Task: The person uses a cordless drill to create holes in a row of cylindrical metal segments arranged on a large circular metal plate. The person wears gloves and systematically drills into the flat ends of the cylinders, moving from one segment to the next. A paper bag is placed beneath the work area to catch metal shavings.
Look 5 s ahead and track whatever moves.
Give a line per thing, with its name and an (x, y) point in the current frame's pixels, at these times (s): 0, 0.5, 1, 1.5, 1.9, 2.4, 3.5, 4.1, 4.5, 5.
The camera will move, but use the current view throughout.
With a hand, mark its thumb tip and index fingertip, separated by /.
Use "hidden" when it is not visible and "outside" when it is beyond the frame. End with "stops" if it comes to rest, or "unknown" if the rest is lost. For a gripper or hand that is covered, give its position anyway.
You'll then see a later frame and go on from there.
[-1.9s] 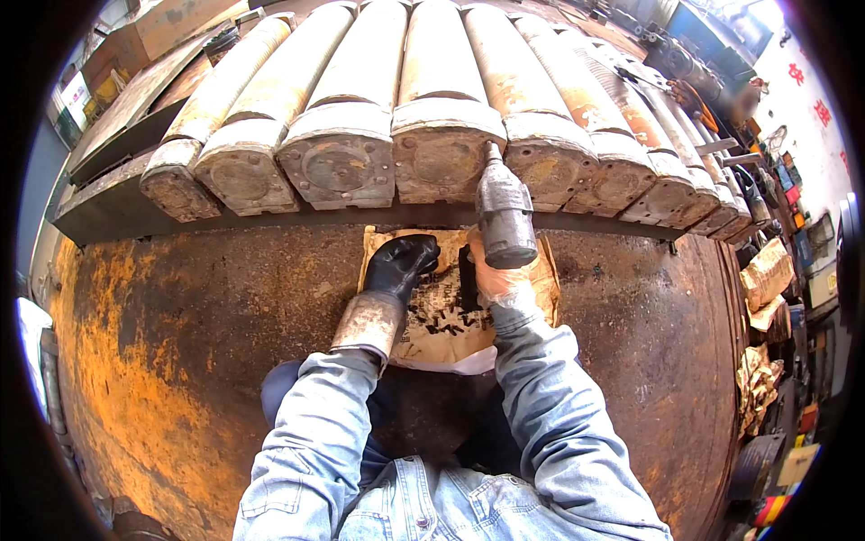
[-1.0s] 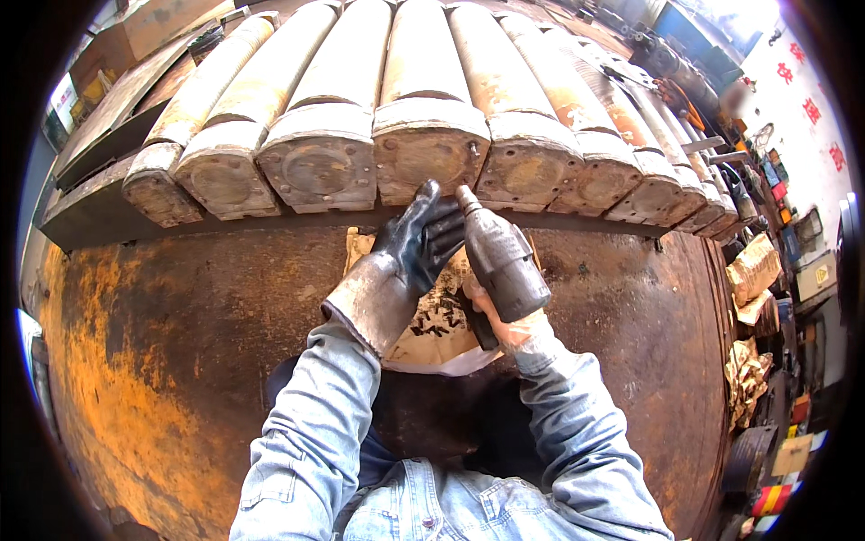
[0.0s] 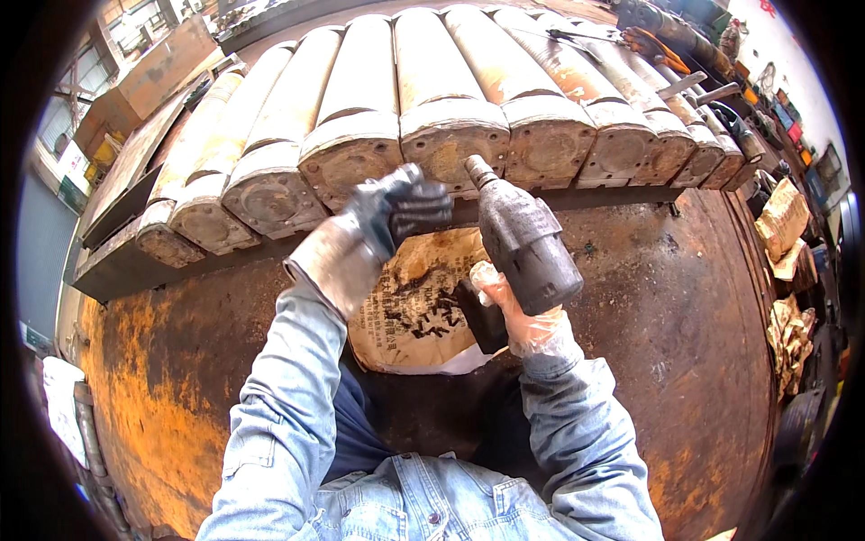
cordless drill: (524, 246) (462, 236) (440, 228) (435, 236) (434, 236) (427, 235) (435, 240) (448, 237) (445, 264) (443, 274)
left hand: (415, 171)/(428, 183) (408, 271)/(397, 273) (395, 251)/(390, 252) (376, 258)/(374, 255) (371, 257)/(371, 254) (366, 238)/(369, 240) (367, 233)/(369, 236) (370, 196)/(387, 208) (395, 189)/(431, 201) (405, 199)/(432, 201)
right hand: (474, 280)/(487, 260) (436, 267)/(446, 259) (413, 258)/(420, 256) (415, 251)/(418, 244) (412, 252)/(416, 247) (411, 250)/(409, 237) (432, 252)/(442, 229) (422, 256)/(423, 242) (424, 284)/(422, 278) (418, 256)/(407, 223)

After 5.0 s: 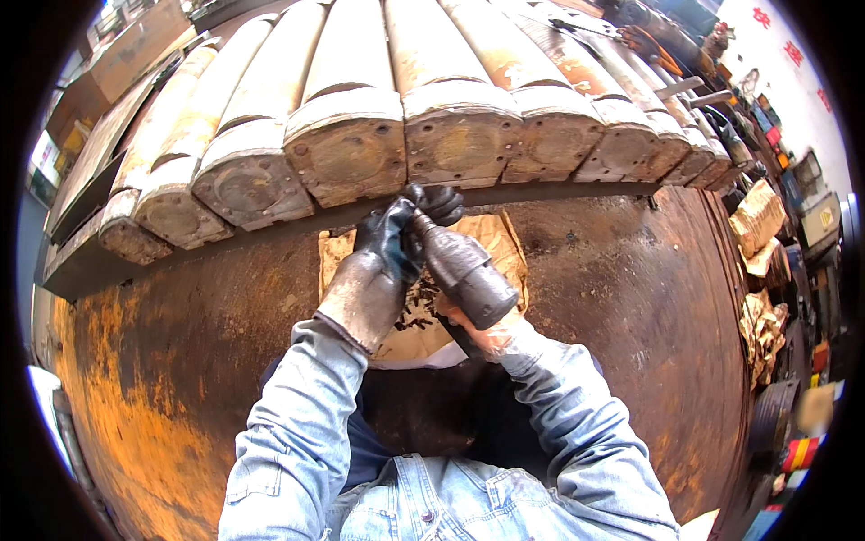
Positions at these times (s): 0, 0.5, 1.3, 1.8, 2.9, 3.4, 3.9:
cordless drill: (465, 276) (470, 262) (402, 245) (388, 251) (387, 244) stops
left hand: (409, 188)/(439, 191) (394, 206)/(408, 208) (354, 247)/(348, 234) (333, 247)/(328, 236) (318, 234)/(317, 230) (322, 239)/(321, 231) (327, 243)/(323, 232)
right hand: (437, 256)/(424, 217) (444, 276)/(443, 261) (375, 268)/(378, 259) (387, 251)/(374, 246) (402, 229)/(390, 231) (395, 242)/(396, 234) (396, 264)/(408, 233)

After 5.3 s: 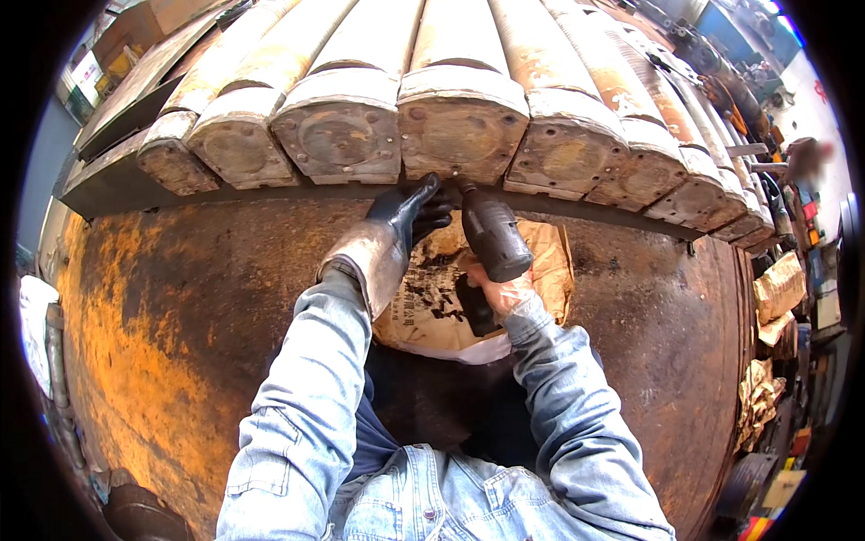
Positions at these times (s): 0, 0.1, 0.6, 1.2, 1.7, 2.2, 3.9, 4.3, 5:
cordless drill: (493, 235) (496, 239) (551, 268) (593, 299) (563, 256) (451, 212) (464, 235) (494, 251) (494, 219)
left hand: (437, 176)/(444, 190) (443, 172)/(456, 191) (506, 174)/(528, 183) (510, 207)/(517, 208) (425, 235)/(418, 222) (369, 229)/(367, 216) (396, 163)/(424, 184) (424, 160)/(445, 161) (423, 216)/(415, 199)
right hand: (473, 257)/(469, 241) (467, 267)/(468, 249) (511, 302)/(510, 298) (551, 330)/(549, 305) (518, 289)/(520, 261) (415, 238)/(416, 236) (430, 280)/(431, 268) (454, 296)/(451, 264) (447, 259)/(449, 242)

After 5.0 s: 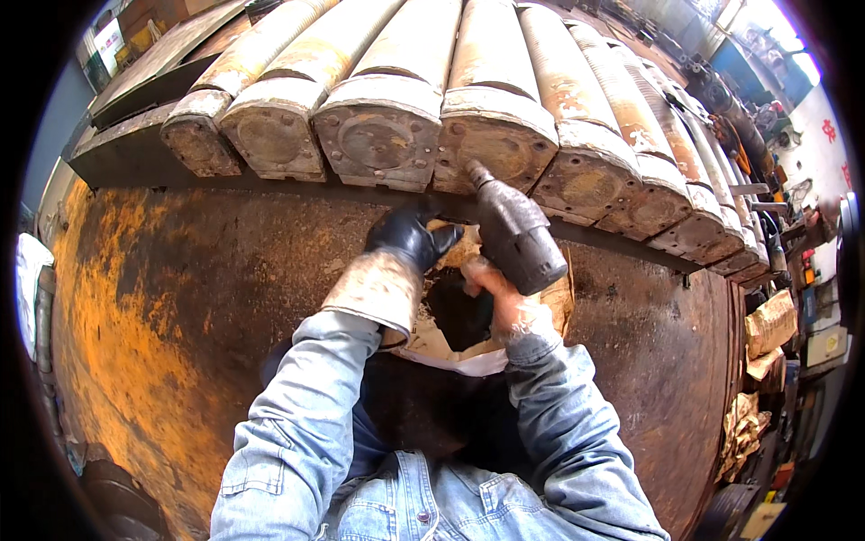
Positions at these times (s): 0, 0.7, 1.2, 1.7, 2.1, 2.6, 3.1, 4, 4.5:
cordless drill: (516, 235) (452, 197) (469, 198) (496, 223) (502, 281) (535, 301) (548, 289) (634, 294) (612, 286)
brown paper bag: (435, 298) (435, 298) (435, 298) (435, 298) (435, 298) (435, 298) (435, 298) (469, 293) (463, 289)
left hand: (446, 226)/(439, 209) (371, 236)/(364, 219) (364, 232)/(361, 218) (403, 183)/(411, 192) (458, 182)/(498, 207) (500, 208)/(523, 213) (508, 207)/(526, 202) (393, 291)/(395, 298) (380, 264)/(373, 270)
right hand: (470, 269)/(471, 253) (459, 204)/(448, 196) (451, 217)/(473, 195) (464, 239)/(472, 231) (463, 320)/(461, 311) (500, 338)/(494, 330) (514, 330)/(511, 327) (595, 319)/(588, 282) (569, 314)/(565, 283)

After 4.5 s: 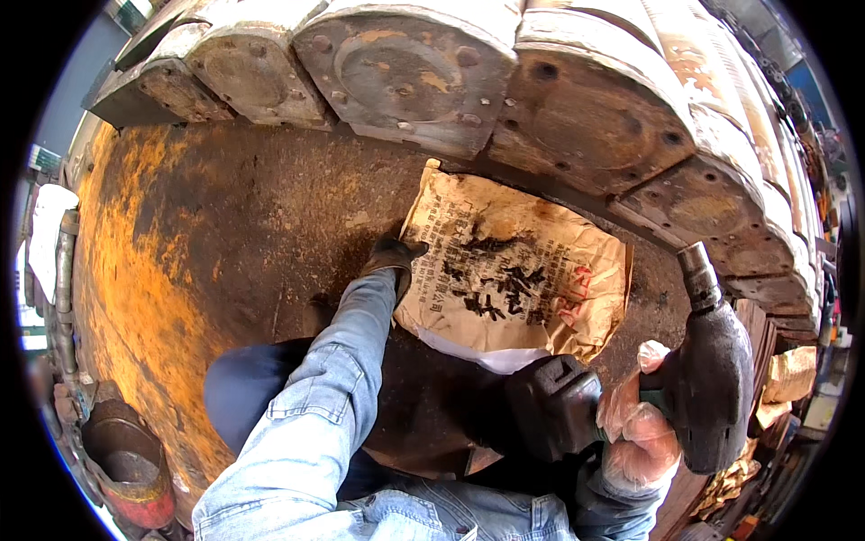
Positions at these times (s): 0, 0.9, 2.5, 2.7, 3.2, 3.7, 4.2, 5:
cordless drill: (703, 385) (545, 320) (619, 334) (603, 335) (534, 319) (555, 310) (448, 358) (479, 294)
brown paper bag: (507, 270) (513, 231) (366, 242) stops
left hand: (413, 227)/(405, 230) (373, 232)/(365, 225) (226, 258)/(219, 234) (237, 345)/(232, 318) (335, 451)/(329, 433) (322, 403)/(316, 397) (282, 337)/(280, 335) (216, 285)/(230, 284)
right hand: (638, 413)/(645, 347) (495, 386)/(508, 306) (547, 379)/(557, 306) (535, 374)/(536, 310) (480, 361)/(478, 308) (523, 321)/(523, 308) (394, 331)/(424, 315) (396, 287)/(437, 261)

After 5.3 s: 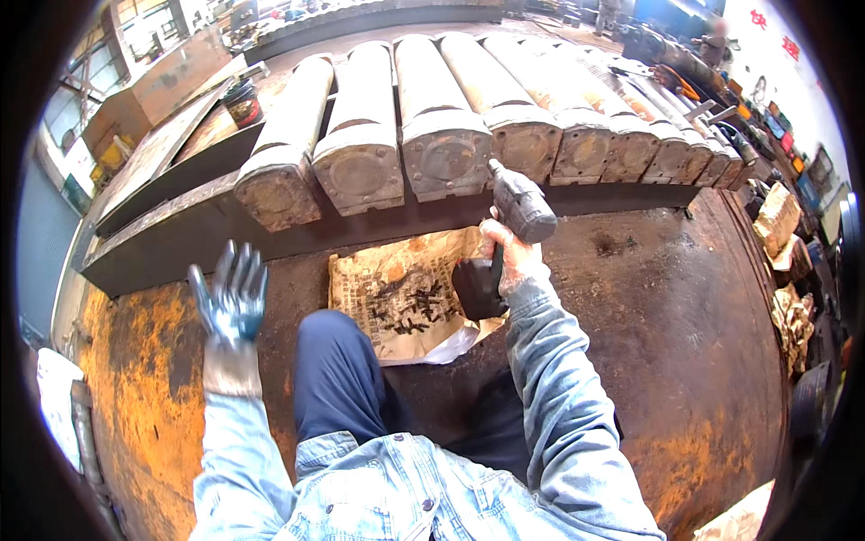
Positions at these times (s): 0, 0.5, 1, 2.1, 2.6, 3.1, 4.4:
cordless drill: (519, 210) (522, 196) (513, 185) (507, 191) (510, 189) (489, 239) (473, 243)
left hand: (197, 268)/(238, 247) (320, 186)/(379, 184) (292, 217)/(342, 211) (374, 178)/(420, 195) (390, 183)/(435, 199) (427, 181)/(460, 196) (421, 192)/(430, 184)
right hand: (487, 227)/(494, 214) (488, 212)/(494, 200) (482, 200)/(478, 189) (480, 180)/(481, 151) (484, 189)/(489, 186) (461, 270)/(460, 254) (448, 273)/(445, 268)

